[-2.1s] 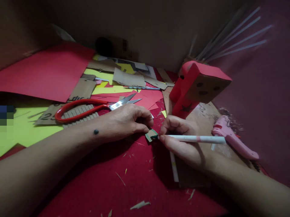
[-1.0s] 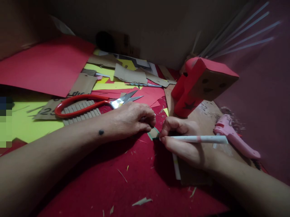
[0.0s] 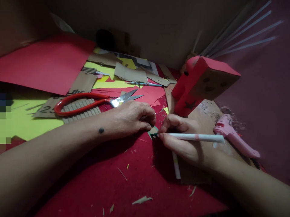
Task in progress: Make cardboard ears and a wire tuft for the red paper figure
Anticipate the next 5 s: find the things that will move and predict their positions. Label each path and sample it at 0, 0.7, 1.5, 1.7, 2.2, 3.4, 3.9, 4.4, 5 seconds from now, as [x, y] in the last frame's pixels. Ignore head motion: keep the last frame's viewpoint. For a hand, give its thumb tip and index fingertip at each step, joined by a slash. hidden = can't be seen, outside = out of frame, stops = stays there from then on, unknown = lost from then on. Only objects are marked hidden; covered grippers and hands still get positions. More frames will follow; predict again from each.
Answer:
white marker with green tip: [189, 137] [197, 131] [196, 129] [191, 134] [187, 134] [201, 125] [205, 127] [193, 112] [197, 115]
left hand: [148, 126]/[154, 127] [149, 126]/[151, 128] [150, 120]/[154, 121] [148, 122]/[153, 124] [148, 122]/[152, 125] [148, 122]/[152, 125] [150, 105]/[152, 106] [155, 119]/[153, 122] unknown
right hand: [163, 136]/[164, 138] [166, 135]/[169, 137] [166, 129]/[170, 132] [163, 131]/[165, 133] [159, 130]/[161, 133] [171, 127]/[175, 129] [170, 123]/[176, 126] [175, 113]/[183, 120] [175, 114]/[178, 119]

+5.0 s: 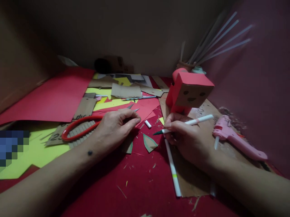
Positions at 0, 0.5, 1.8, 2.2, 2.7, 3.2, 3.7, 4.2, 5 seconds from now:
white marker with green tip: [185, 124] [186, 124] [184, 137] [184, 137] [184, 137] [183, 136] [182, 136] [180, 136] [178, 136]
right hand: [165, 125]/[169, 131] [165, 113]/[159, 127] [165, 145]/[166, 146] [164, 145]/[165, 145] [163, 143]/[163, 143] [162, 142]/[162, 142] [161, 141]/[161, 141] [160, 140]/[160, 140] [158, 139]/[159, 140]

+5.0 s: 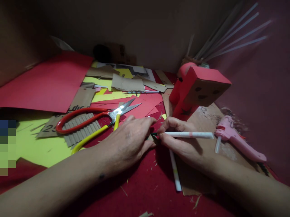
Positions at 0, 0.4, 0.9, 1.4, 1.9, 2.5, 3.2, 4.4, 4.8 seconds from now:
white marker with green tip: [184, 135] [187, 136] [185, 135] [183, 135] [188, 134] [183, 135] [189, 130] [193, 127] [197, 128]
green-edged cardboard ear: [152, 140] [152, 140] [152, 140] [152, 140] [152, 140] [152, 140] [152, 140] [154, 143] [153, 129]
left hand: [155, 140]/[153, 135] [153, 140]/[152, 135] [154, 139]/[152, 136] [155, 140]/[153, 134] [152, 140]/[155, 121] [152, 139]/[154, 124] [146, 120]/[149, 111] [153, 146]/[151, 134] [151, 126]/[147, 132]
right hand: [162, 136]/[163, 137] [165, 139]/[166, 139] [163, 138]/[164, 139] [160, 137]/[162, 138] [164, 138]/[165, 138] [160, 136]/[162, 138] [164, 135]/[166, 136] [167, 129]/[170, 129] [168, 124]/[171, 126]

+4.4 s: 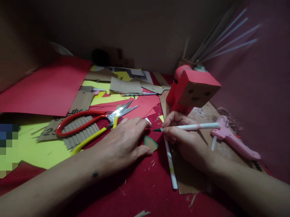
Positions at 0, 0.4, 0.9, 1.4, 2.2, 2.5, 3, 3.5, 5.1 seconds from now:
white marker with green tip: [188, 127] [182, 132] [177, 136] [164, 117] [174, 127] [162, 142] [165, 142] [168, 141] [224, 38]
small white marker cap: [148, 121] [148, 121] [148, 121] [145, 116] [137, 103] [140, 109] [150, 117] [159, 131] hidden
green-edged cardboard ear: [151, 143] [149, 130] [146, 134] [148, 139] stops
left hand: [150, 147]/[148, 135] [148, 128]/[144, 134] [144, 127]/[145, 131] unknown
right hand: [163, 130]/[166, 130] [164, 125]/[167, 127] [167, 121]/[170, 124] [176, 120]/[177, 120] [191, 126]/[192, 124] [171, 146]/[170, 152] [169, 148]/[169, 153] [175, 149]/[172, 156] unknown

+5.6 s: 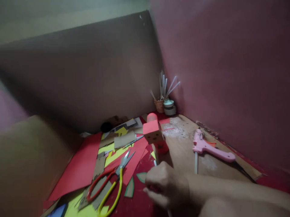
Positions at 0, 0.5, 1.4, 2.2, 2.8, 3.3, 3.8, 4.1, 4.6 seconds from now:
green-edged cardboard ear: [130, 189] [130, 189] [125, 170] [141, 152] hidden hidden hidden hidden hidden
pink hot glue gun: [207, 147] [207, 147] [207, 147] [205, 143] [185, 129] [171, 128] [184, 123] [181, 126] [178, 130]
red paper figure with box head: [154, 133] [154, 133] [154, 133] [154, 133] [156, 132] [156, 133] [159, 133] stops
right hand: [145, 193]/[151, 194] [153, 179]/[164, 190] [176, 166]/[169, 164] [211, 152]/[200, 141] [181, 134]/[181, 147] [166, 131]/[172, 147] [180, 123]/[181, 138] [176, 129]/[181, 146] [174, 132]/[181, 150]

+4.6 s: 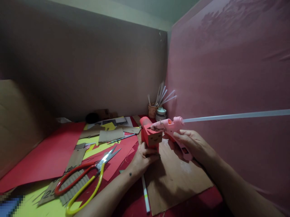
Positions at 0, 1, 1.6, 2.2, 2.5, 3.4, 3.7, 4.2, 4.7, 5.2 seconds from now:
pink hot glue gun: [174, 131] [173, 132] [174, 132] [181, 131] [182, 131] [180, 131] [181, 131] [184, 130] [185, 130] [180, 131]
right hand: [171, 132]/[173, 149] [170, 133]/[173, 148] [172, 134]/[178, 151] [179, 131]/[174, 142] [180, 130]/[175, 138] [176, 130]/[173, 139] [178, 130]/[174, 139] [180, 130]/[177, 138] [182, 129]/[178, 138] [176, 131]/[173, 141]

